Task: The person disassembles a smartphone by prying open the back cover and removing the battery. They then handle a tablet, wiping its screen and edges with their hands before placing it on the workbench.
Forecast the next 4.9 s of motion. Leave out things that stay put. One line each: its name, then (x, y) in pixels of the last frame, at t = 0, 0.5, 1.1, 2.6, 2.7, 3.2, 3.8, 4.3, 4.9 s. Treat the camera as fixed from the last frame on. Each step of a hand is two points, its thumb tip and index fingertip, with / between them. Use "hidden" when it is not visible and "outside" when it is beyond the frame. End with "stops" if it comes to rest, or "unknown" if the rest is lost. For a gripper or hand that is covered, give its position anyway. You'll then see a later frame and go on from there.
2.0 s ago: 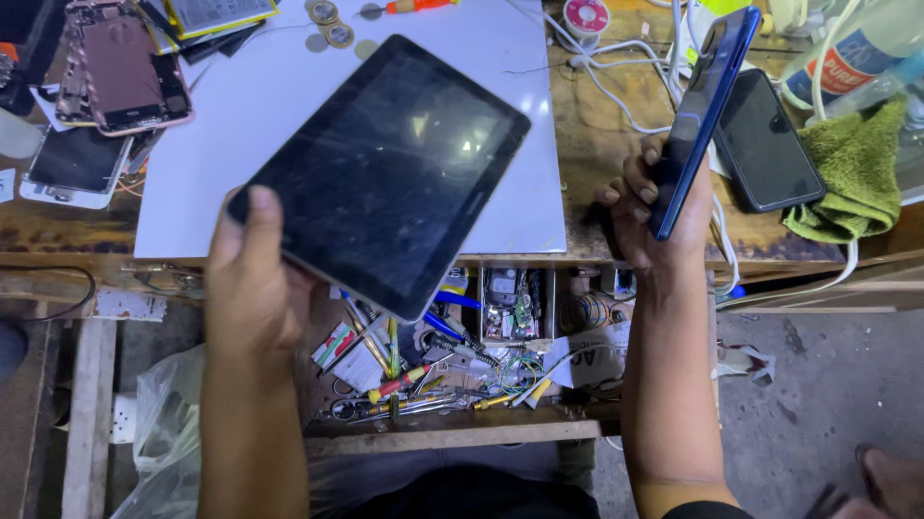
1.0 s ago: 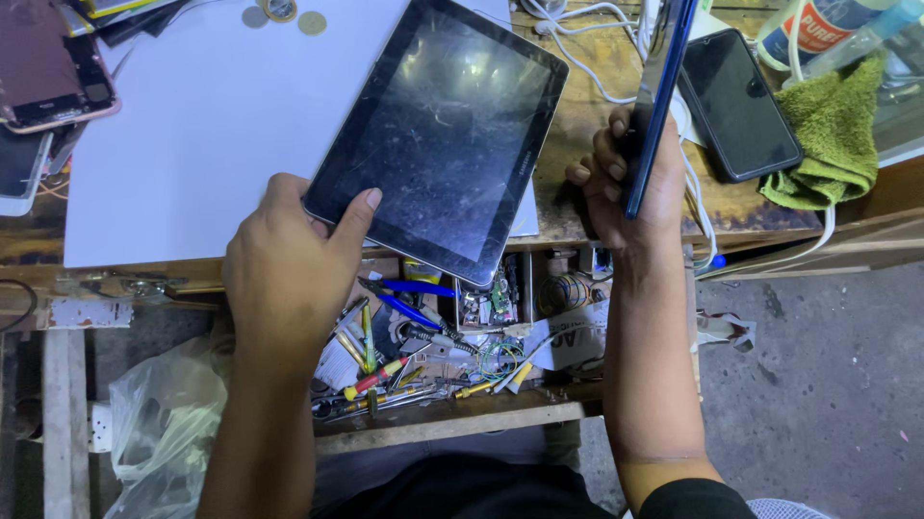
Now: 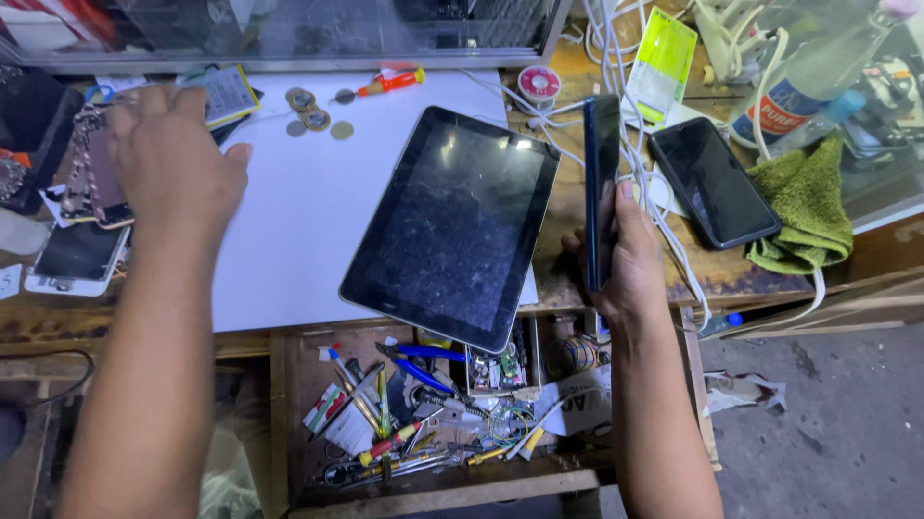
black-screened white Samsung tablet: (452, 226) (452, 226) (452, 226) (445, 248) (438, 250) (371, 202) (225, 162) (210, 160) (173, 171)
blue smartphone: (601, 192) (597, 187) (598, 199) (561, 210) (487, 185) (491, 38) (541, 46) (571, 48) (563, 63)
yellow-edged phone battery: (217, 98) (198, 92) (195, 74) (175, 96) stops
left hand: (246, 152)/(201, 103) (206, 133)/(164, 92) (220, 120)/(199, 71) (437, 166)/(386, 109) (421, 160)/(374, 122) (325, 52)/(340, 74) outside/(301, 42) (267, 3)/(291, 42) (258, 19)/(280, 51)
right hand: (628, 186)/(602, 201) (626, 188)/(603, 196) (633, 184)/(595, 195) (594, 176)/(564, 194) (534, 163)/(515, 180) (521, 5)/(488, 46) outside/(534, 28) outside/(545, 33) (575, 10)/(539, 58)

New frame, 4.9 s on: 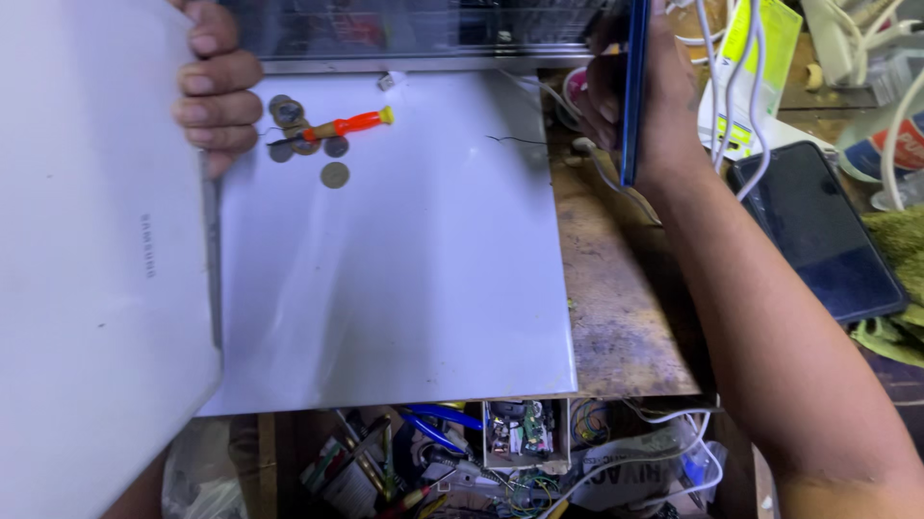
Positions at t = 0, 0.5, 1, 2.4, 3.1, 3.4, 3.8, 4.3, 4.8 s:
black-screened white Samsung tablet: (87, 252) (311, 272) (393, 283) (420, 296) (420, 300) (423, 312) stops
blue smartphone: (634, 75) (564, 99) (575, 118) (525, 155) (489, 159) (482, 167) (461, 178) (463, 166) (489, 148)
left hand: (194, 12)/(230, 57) (256, 47)/(287, 85) (324, 91)/(328, 135) (403, 157)/(351, 148) (378, 155)/(329, 150) (379, 93)/(397, 123) (384, 71)/(400, 131) (425, 137)/(423, 197) (460, 191)/(430, 206)
right hand: outside/(596, 63) (592, 39)/(564, 71) (605, 62)/(575, 90) (545, 109)/(546, 120) (506, 108)/(490, 123) (509, 112)/(490, 124) (499, 128)/(454, 146) (491, 129)/(461, 156) (498, 170)/(479, 119)

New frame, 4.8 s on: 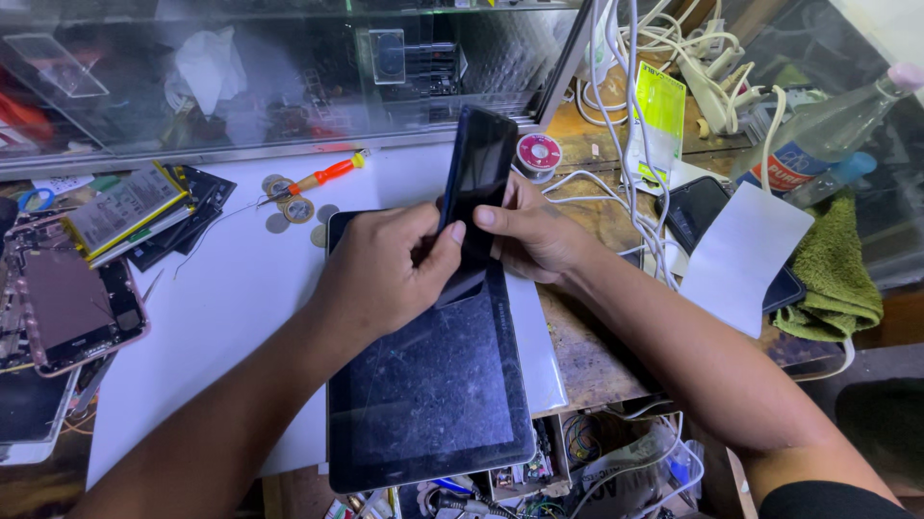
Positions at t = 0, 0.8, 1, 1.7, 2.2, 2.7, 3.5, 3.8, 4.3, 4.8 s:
blue smartphone: (474, 199) (495, 205) (504, 195) (443, 149) (442, 197) (454, 206) (455, 214) (449, 190) (443, 201) (479, 135)
left hand: (458, 230)/(435, 245) (487, 255)/(449, 268) (491, 268)/(459, 288) (430, 191)/(404, 176) (426, 217)/(410, 172) (429, 217)/(418, 192) (442, 219)/(437, 198) (406, 179)/(396, 136) (341, 130)/(380, 141) (342, 135)/(369, 133)
right hand: (483, 213)/(460, 181) (489, 204)/(482, 171) (506, 190)/(499, 169) (462, 201)/(449, 182) (462, 219)/(461, 185) (467, 221)/(471, 189) (470, 224)/(473, 200) (478, 186)/(476, 169) (487, 178)/(469, 167) (542, 142)/(525, 135)

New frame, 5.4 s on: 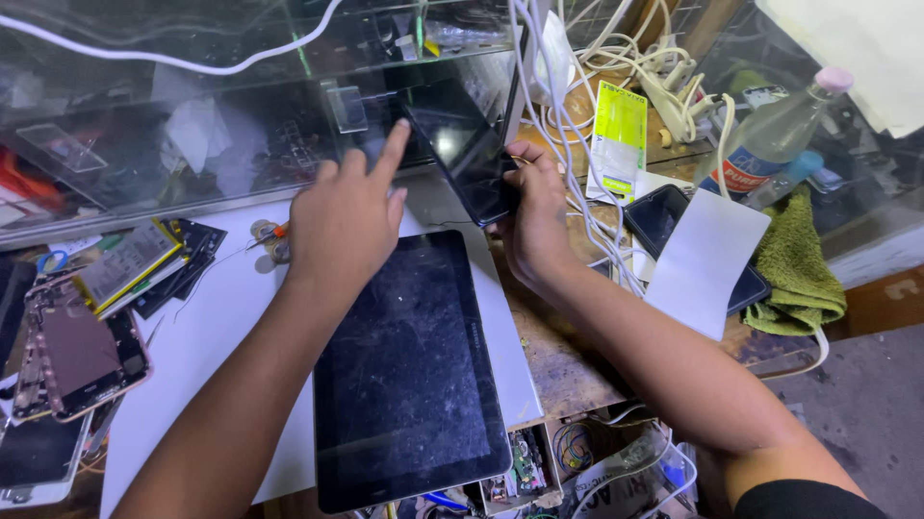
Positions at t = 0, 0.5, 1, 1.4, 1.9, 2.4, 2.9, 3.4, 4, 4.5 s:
blue smartphone: (459, 151) (456, 156) (437, 146) (410, 132) (381, 101) (376, 99) (377, 84) stops
sliding glass cabinet door: (231, 110) (214, 113) (164, 116) stops
left hand: (404, 199)/(401, 124) (385, 169)/(375, 115) (355, 177)/(335, 113) (350, 181)/(332, 115) (342, 171)/(307, 148) (332, 184)/(307, 175) (338, 187)/(310, 175) (382, 208)/(368, 215) (399, 220)/(380, 221) (406, 220)/(388, 225)
right hand: (515, 171)/(512, 147) (498, 178)/(497, 145) (473, 170)/(471, 130) (437, 188)/(444, 114) (393, 126)/(399, 118) (375, 92)/(381, 134) (370, 87)/(371, 141) (335, 148)/(325, 127) (332, 139)/(329, 128) (317, 143)/(312, 137)

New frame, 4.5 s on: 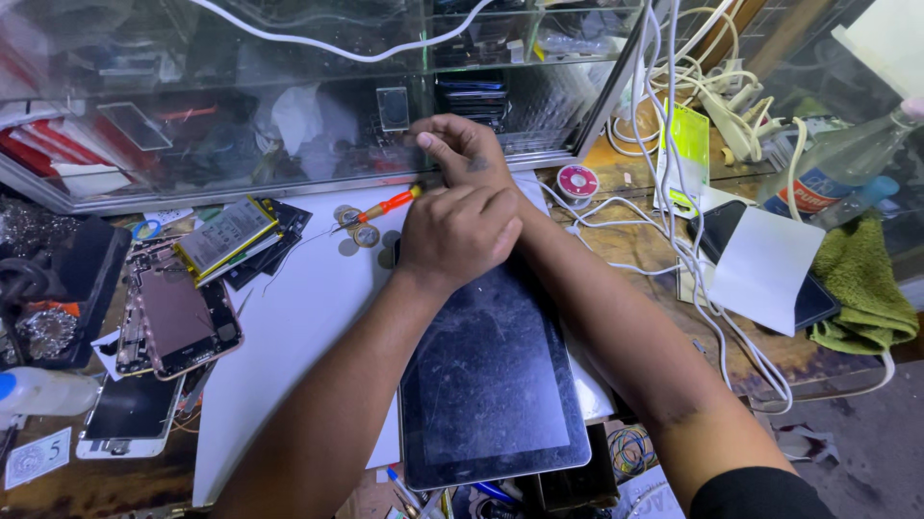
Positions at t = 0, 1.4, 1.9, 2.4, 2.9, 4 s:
sliding glass cabinet door: (277, 107) (358, 101) (395, 97) (443, 97) stops
left hand: (511, 211)/(496, 215) (458, 182)/(459, 185) (372, 143)/(383, 146) (397, 151)/(410, 153) stops
right hand: (419, 137)/(411, 132) (459, 126)/(510, 108) (496, 113)/(538, 104) (543, 108)/(572, 107) (555, 106)/(579, 106) (459, 276)/(475, 233)

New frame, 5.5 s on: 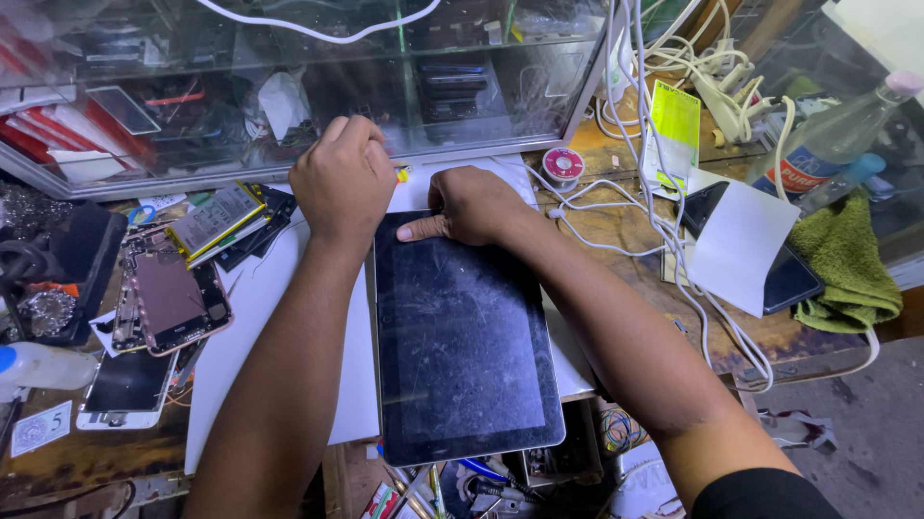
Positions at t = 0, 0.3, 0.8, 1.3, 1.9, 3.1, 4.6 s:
black-screened white Samsung tablet: (465, 334) (464, 334) (463, 336) (468, 345) (489, 363) (476, 369) (549, 518)
left hand: (364, 142)/(373, 143) (366, 143)/(373, 144) (357, 139)/(367, 143) (338, 159)/(344, 130) (426, 353)/(447, 301) (472, 406)/(443, 338) outside/(506, 510)
right hand: (403, 245)/(442, 216) (397, 232)/(438, 214) (393, 196)/(435, 211) (405, 181)/(429, 198) (403, 178)/(419, 198) (387, 187)/(416, 200) (638, 410)/(615, 376)

